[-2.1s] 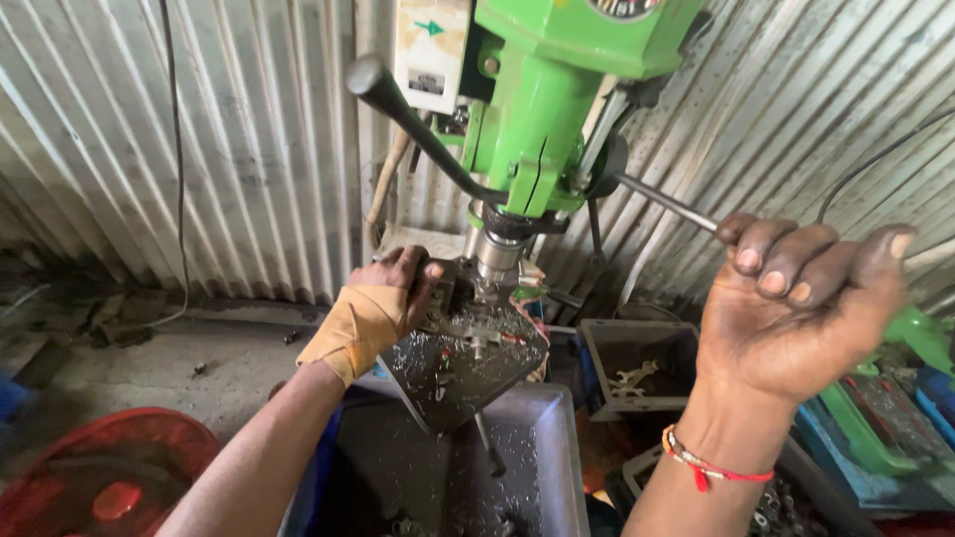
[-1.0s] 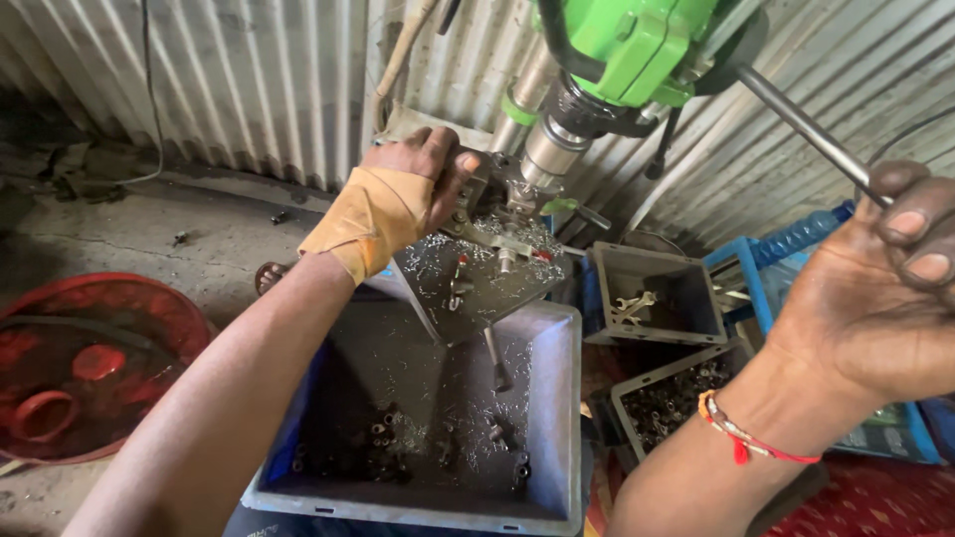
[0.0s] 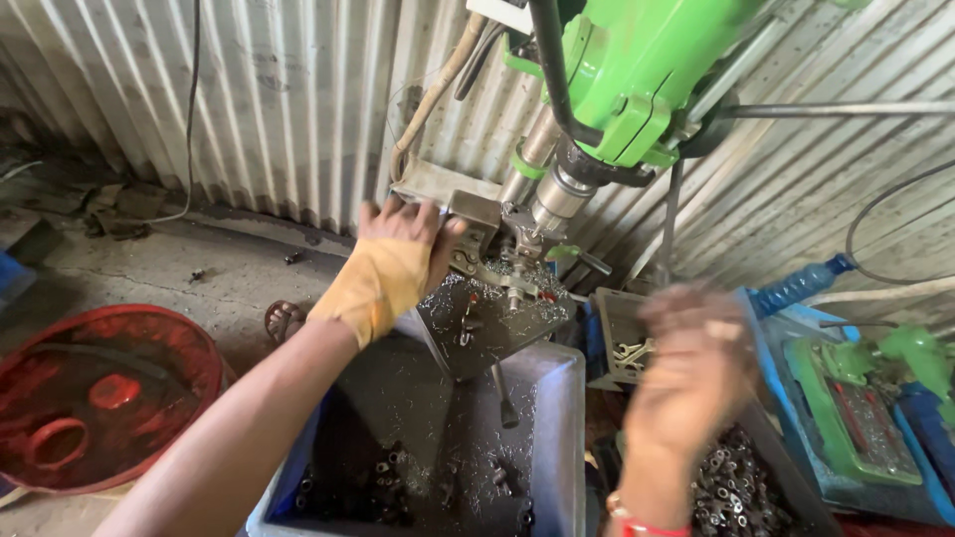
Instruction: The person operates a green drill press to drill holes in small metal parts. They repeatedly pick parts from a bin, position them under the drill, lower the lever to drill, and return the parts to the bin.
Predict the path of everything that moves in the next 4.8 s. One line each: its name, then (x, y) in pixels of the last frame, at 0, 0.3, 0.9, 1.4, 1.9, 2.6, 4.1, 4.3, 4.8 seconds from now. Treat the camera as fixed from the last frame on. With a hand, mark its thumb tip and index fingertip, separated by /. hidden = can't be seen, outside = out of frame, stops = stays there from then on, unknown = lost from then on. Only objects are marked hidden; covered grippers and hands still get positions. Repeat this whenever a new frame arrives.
drill press feed lever with black grip: (865, 110) (865, 110) (865, 110) (865, 110) (865, 110) (834, 170) (793, 225) (791, 230) (787, 233)
metal toggle clamp handle: (440, 257) (427, 284) (429, 282) (431, 278) (426, 261) (445, 253) stops
small dark metal part: (521, 251) (514, 259) (517, 328) hidden hidden hidden hidden hidden hidden
small dark metal part: hidden hidden hidden (531, 297) (523, 248) stops
left hand: (459, 226)/(433, 215) (434, 294)/(412, 304) (430, 291)/(412, 301) (433, 293)/(416, 299) (426, 252)/(403, 248) (477, 204)/(454, 199) stops
right hand: (719, 330)/(695, 308) (545, 264)/(530, 264) (502, 318)/(507, 310) (524, 295)/(524, 285) (542, 283)/(546, 275) outside/(948, 237) outside/(853, 329) outside/(849, 330) (952, 302)/(841, 329)

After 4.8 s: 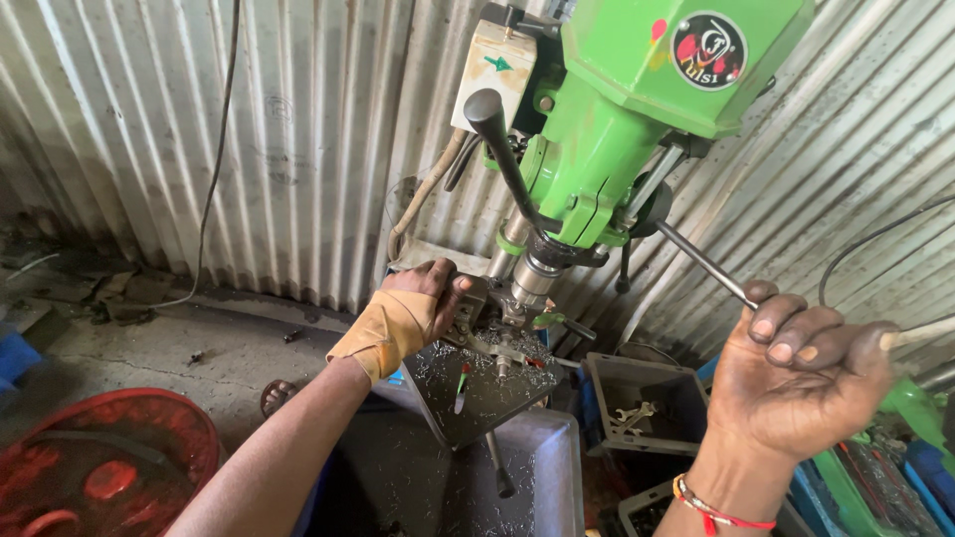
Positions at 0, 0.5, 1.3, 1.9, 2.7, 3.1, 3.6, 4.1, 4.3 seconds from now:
drill press feed lever with black grip: (737, 292) (708, 311) (735, 208) stops
metal toggle clamp handle: (440, 331) (440, 331) (425, 357) stops
small dark metal part: (512, 316) (512, 316) (583, 391) hidden hidden hidden hidden hidden hidden
handful of small metal parts: hidden hidden hidden hidden hidden hidden (573, 464) outside outside
left hand: (465, 283)/(447, 276) (465, 283)/(447, 276) (422, 383)/(404, 385) outside outside outside outside/(423, 536) outside/(400, 528) outside/(382, 527)
right hand: (884, 346)/(797, 376) (845, 372)/(765, 386) (611, 391)/(598, 381) outside/(490, 513) outside outside (540, 490)/(554, 462) outside outside

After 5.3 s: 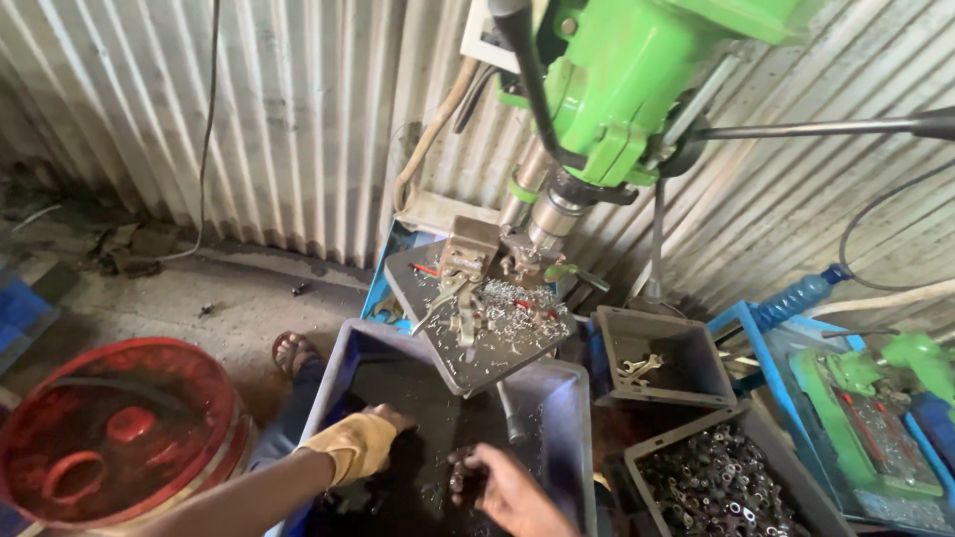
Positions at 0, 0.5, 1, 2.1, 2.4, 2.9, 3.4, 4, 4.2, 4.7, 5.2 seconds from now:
handful of small metal parts: (469, 479) (451, 493) (521, 343) (507, 307) stops
handful of small dark metal parts: hidden hidden hidden hidden hidden hidden hidden (408, 466) (411, 467) (427, 480) (487, 507)
left hand: (391, 462)/(419, 422) (440, 463)/(458, 437) (386, 477)/(408, 451) (377, 478)/(396, 452) (376, 485)/(397, 456) (365, 490)/(394, 461) (374, 483)/(387, 457) (372, 482)/(389, 468) (381, 478)/(391, 470) (419, 475)/(424, 453) (528, 502)/(532, 496)
right hand: (466, 450)/(454, 455) (473, 451)/(448, 460) (564, 315)/(534, 319) (518, 504)/(503, 493) (517, 512)/(503, 495) (455, 515)/(454, 478) (407, 496)/(397, 459) (402, 497)/(410, 453) (395, 486)/(401, 455) (430, 474)/(420, 455) (513, 465)/(495, 461)

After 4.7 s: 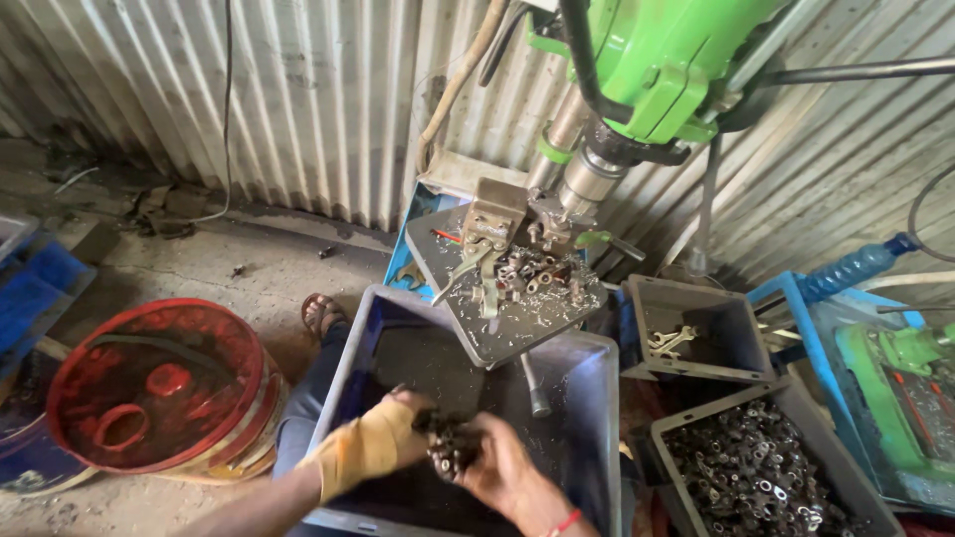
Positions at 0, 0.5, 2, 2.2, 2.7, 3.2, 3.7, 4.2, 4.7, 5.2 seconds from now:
handful of small dark metal parts: (449, 443) (511, 473) (534, 283) (535, 281) (531, 290) stops
small metal part with ring end: hidden hidden (608, 324) (615, 324) (646, 310) (574, 275) (538, 248) (555, 231) stops
pink cloth rag: hidden hidden hidden hidden hidden hidden hidden hidden (577, 273) (701, 347)
left hand: (441, 438)/(447, 416) (551, 469)/(555, 464) (548, 385)/(546, 330) (550, 382)/(547, 326) (576, 371)/(592, 337) (564, 373)/(570, 341) (533, 332)/(536, 293) (408, 341)/(401, 308) unknown
right hand: (453, 438)/(443, 418) (536, 432)/(517, 427) (608, 330)/(612, 313) (631, 337)/(610, 328) (658, 319)/(652, 304) (585, 286)/(585, 272) (543, 260)/(545, 247) (606, 305)/(611, 304) (542, 283)/(540, 254) (818, 372)/(799, 341)

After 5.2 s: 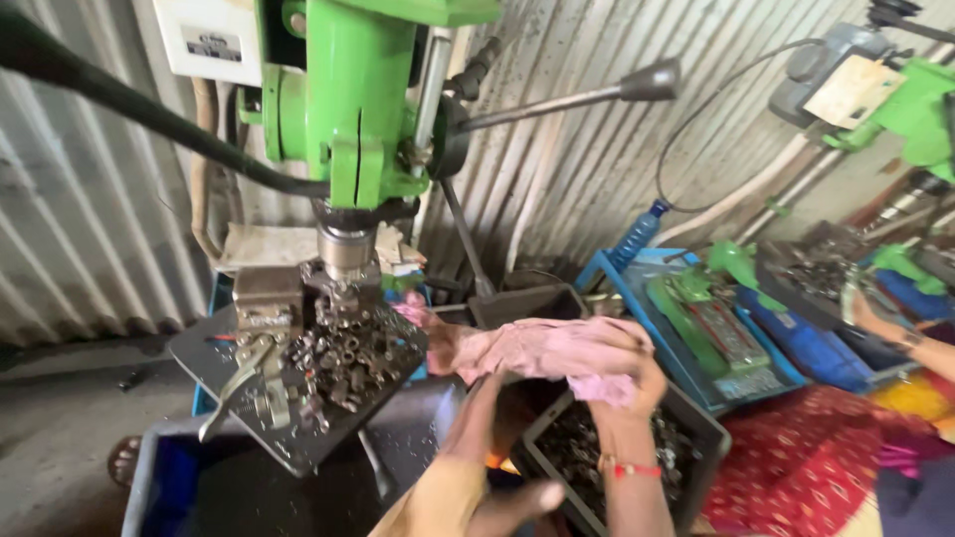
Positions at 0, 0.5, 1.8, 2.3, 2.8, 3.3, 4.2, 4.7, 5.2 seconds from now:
drill press feed lever with black grip: (575, 100) (575, 100) (575, 100) (589, 107) (566, 185) (561, 197) (561, 213) (560, 217) (559, 222)
metal toggle clamp handle: (230, 391) (230, 391) (254, 350) (287, 347) (283, 345) (280, 343) (271, 341) stops
pink cloth rag: (537, 351) (561, 380) (466, 391) stops
left hand: (548, 494)/(495, 382) (564, 379)/(556, 353) (258, 295)/(235, 272) (307, 276)/(281, 278) (301, 270)/(280, 282) (297, 268)/(276, 284) stops
right hand: (622, 341)/(602, 320) (632, 468)/(585, 426) (691, 151)/(642, 160) (743, 37)/(694, 109) (761, 156)/(691, 240) (741, 186)/(674, 258) (715, 220)/(658, 285) (711, 233)/(654, 297) (703, 252)/(643, 312)

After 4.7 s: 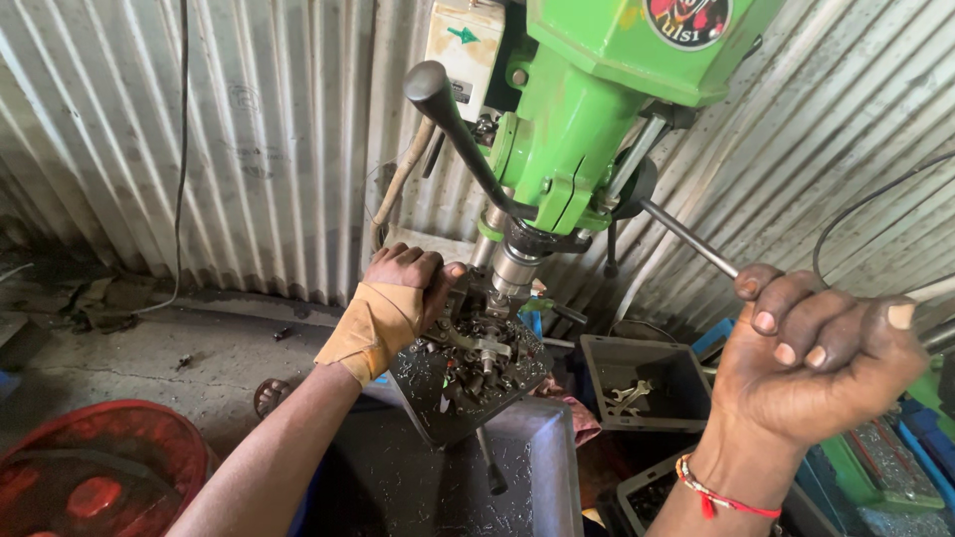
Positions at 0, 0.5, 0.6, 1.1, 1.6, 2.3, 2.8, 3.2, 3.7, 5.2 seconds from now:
drill press feed lever with black grip: (731, 272) (725, 276) (713, 281) (777, 170) (777, 170) (777, 170) (777, 170) (777, 170) (777, 170) (750, 248)
metal toggle clamp handle: (430, 327) (427, 326) (427, 325) (411, 321) (398, 349) (401, 347) (411, 342) (416, 339) (414, 340) (436, 327)
small metal part with ring end: hidden hidden hidden (496, 303) (500, 318) (723, 485) hidden hidden hidden hidden
small metal part with ring end: hidden hidden hidden hidden hidden hidden (515, 380) (494, 339) (487, 321) (500, 304)
left hand: (458, 269)/(436, 277) (459, 268)/(435, 277) (458, 269)/(435, 276) (411, 304)/(390, 322) (397, 362)/(387, 362) (395, 353)/(373, 374) (408, 355)/(384, 374) (411, 355)/(388, 371) (412, 354)/(391, 367) (454, 272)/(438, 271)
right hand: (907, 318)/(821, 370) (892, 336)/(801, 384) (875, 346)/(785, 391) (603, 352)/(592, 347) (506, 333)/(501, 320) (709, 488)/(708, 462) (505, 386)/(520, 370) (495, 347)/(503, 333) (493, 334)/(492, 319) (950, 269)/(844, 316)

